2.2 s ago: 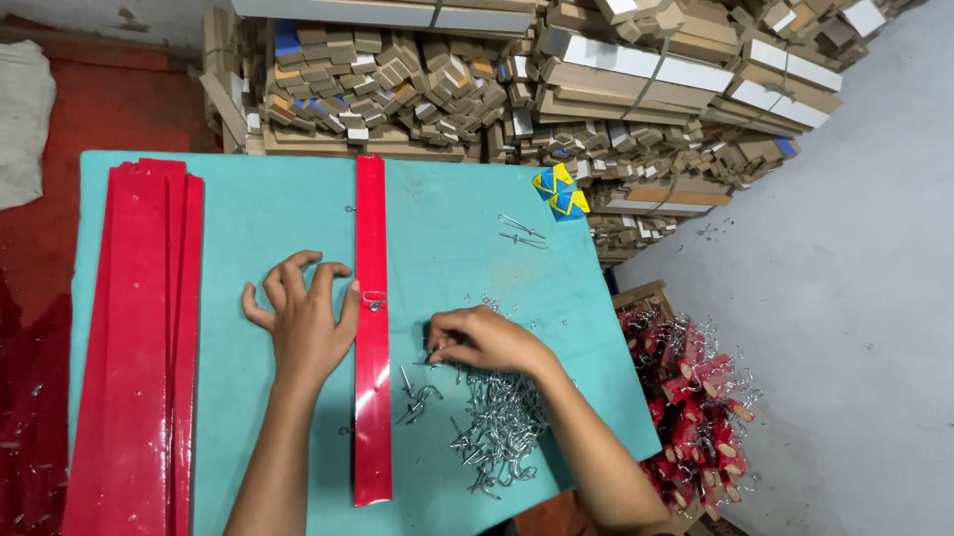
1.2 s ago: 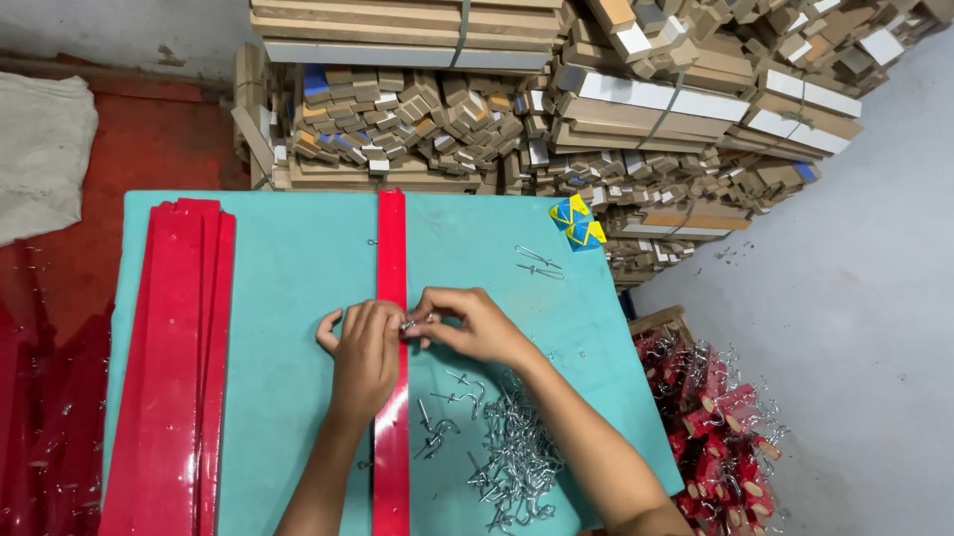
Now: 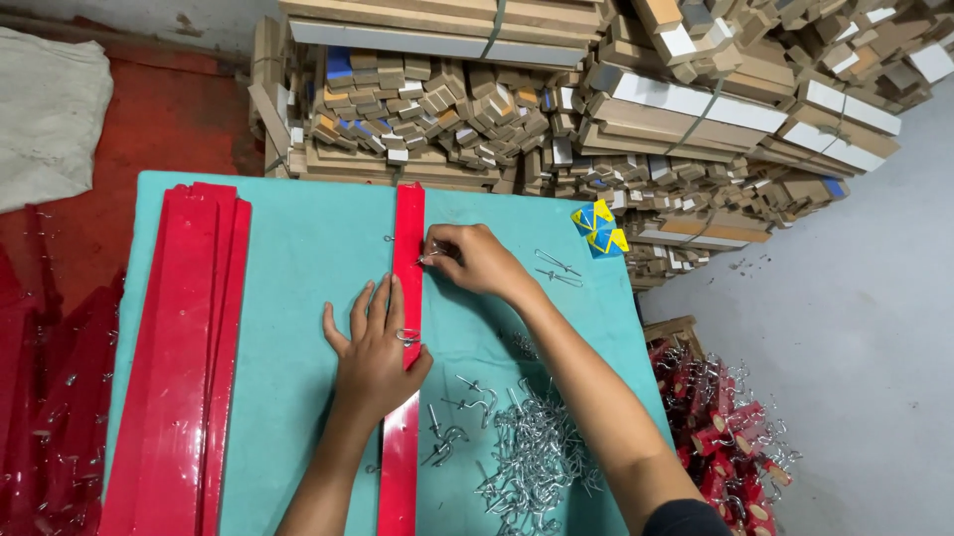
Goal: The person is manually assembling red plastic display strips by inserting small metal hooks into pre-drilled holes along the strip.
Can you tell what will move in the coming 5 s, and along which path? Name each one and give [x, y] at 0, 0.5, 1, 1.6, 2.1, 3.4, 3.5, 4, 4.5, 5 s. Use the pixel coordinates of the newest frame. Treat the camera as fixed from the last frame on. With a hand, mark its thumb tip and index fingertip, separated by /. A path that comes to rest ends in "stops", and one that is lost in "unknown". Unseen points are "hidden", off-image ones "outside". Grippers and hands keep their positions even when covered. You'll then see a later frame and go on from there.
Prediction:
small metal hook: [479, 396] [479, 396] [479, 396] [478, 407] [456, 368] [444, 189] [444, 190] [436, 192] [421, 196] [421, 197]
left hand: [421, 350]/[399, 284] [417, 350]/[396, 281] [417, 351]/[389, 278] [440, 350]/[374, 271] [445, 359]/[451, 334] [437, 340]/[416, 289] [436, 339]/[416, 290] [432, 338]/[415, 291] [426, 344]/[418, 292] [425, 345]/[414, 292]
right hand: [427, 259]/[431, 258] [412, 265]/[409, 262] [413, 267]/[418, 256] [480, 413]/[484, 409] [461, 372]/[455, 359] [434, 193]/[439, 201] [436, 193]/[439, 197] [431, 195]/[437, 203] [422, 204]/[429, 207] [421, 234]/[436, 190]

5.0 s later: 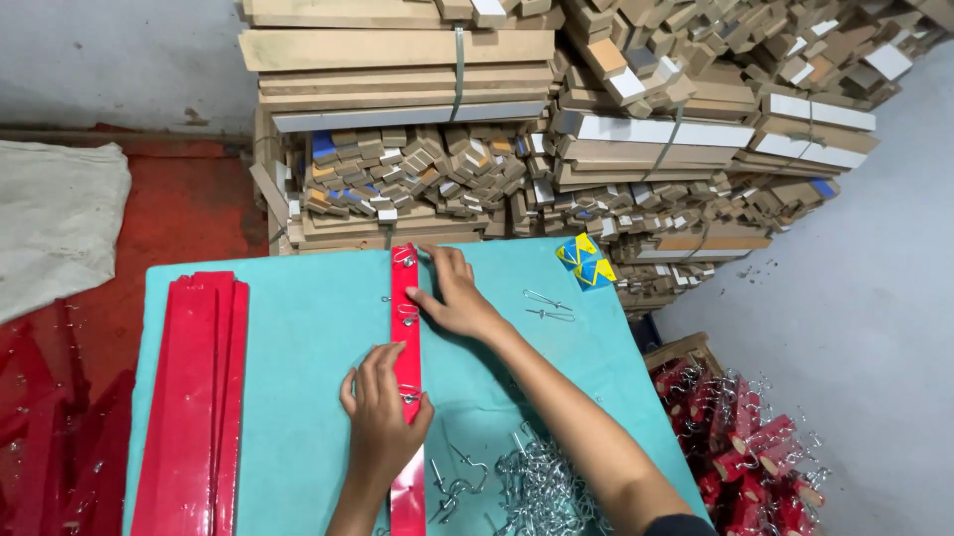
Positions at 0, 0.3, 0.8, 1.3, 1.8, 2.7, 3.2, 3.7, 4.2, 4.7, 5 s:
small metal hook: hidden [463, 484] [466, 495] [462, 498] outside [437, 511] [442, 510] [438, 491] [446, 474] [446, 471] [437, 476]
left hand: [420, 398]/[404, 348] [417, 387]/[400, 342] [419, 406]/[391, 355] [448, 502]/[449, 494] [426, 528]/outside outside/[423, 502] [403, 529]/[415, 488] outside/[416, 488] outside/[433, 495] outside/[422, 490] outside/[418, 492]
right hand: [409, 290]/[419, 247] [462, 453]/[451, 420] [480, 486]/[480, 498] [461, 497]/[464, 505] outside/[443, 534] [436, 516]/[431, 509] [443, 513]/[439, 510] [440, 496]/[444, 494] [444, 477]/[443, 475] [445, 472]/[440, 474] [441, 473]/[452, 484]

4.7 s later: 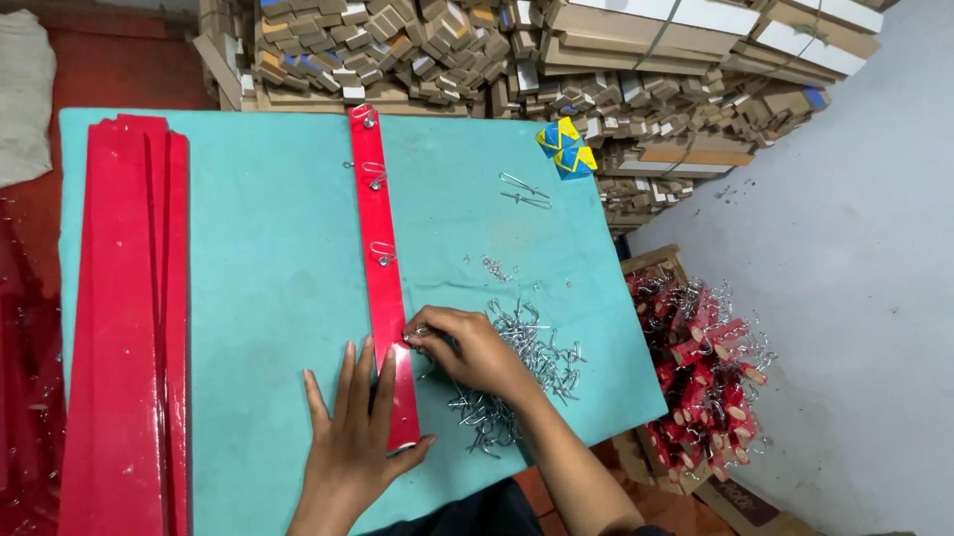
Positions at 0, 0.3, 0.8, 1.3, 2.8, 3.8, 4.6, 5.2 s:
small metal hook: [414, 335] [406, 340] [389, 344] [390, 339] [390, 339] [390, 339] [390, 339] [380, 340]
small metal hook: hidden hidden hidden [422, 352] [431, 410] [399, 419] [376, 415] hidden
right hand: [413, 336]/[408, 338] [410, 338]/[421, 348] [397, 344]/[403, 348] [431, 362]/[432, 359] [421, 411]/[427, 414] [396, 450]/[416, 421] [375, 331]/[390, 321] [383, 333]/[384, 326]

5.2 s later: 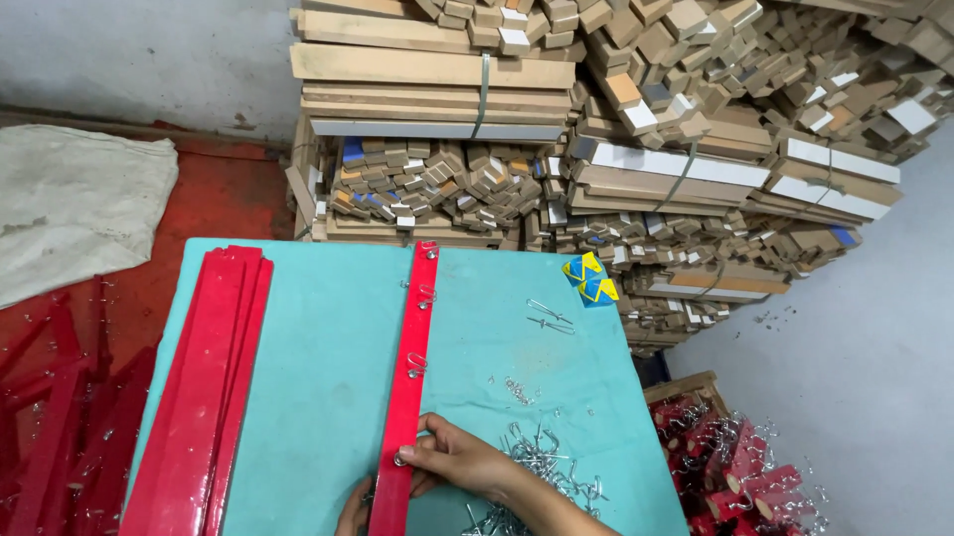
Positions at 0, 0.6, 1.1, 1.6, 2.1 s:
red plastic strip: [408, 386] [421, 416] [471, 427] [625, 505] outside
small metal hook: [425, 298] [460, 329] [526, 346] [697, 444] outside
small metal hook: [429, 250] [480, 283] [556, 298] [740, 405] outside
small metal hook: [401, 459] [397, 500] [430, 522] outside outside
right hand: [405, 451]/[406, 443] [444, 377]/[443, 386] [497, 410]/[498, 402] [662, 492]/[652, 474] outside

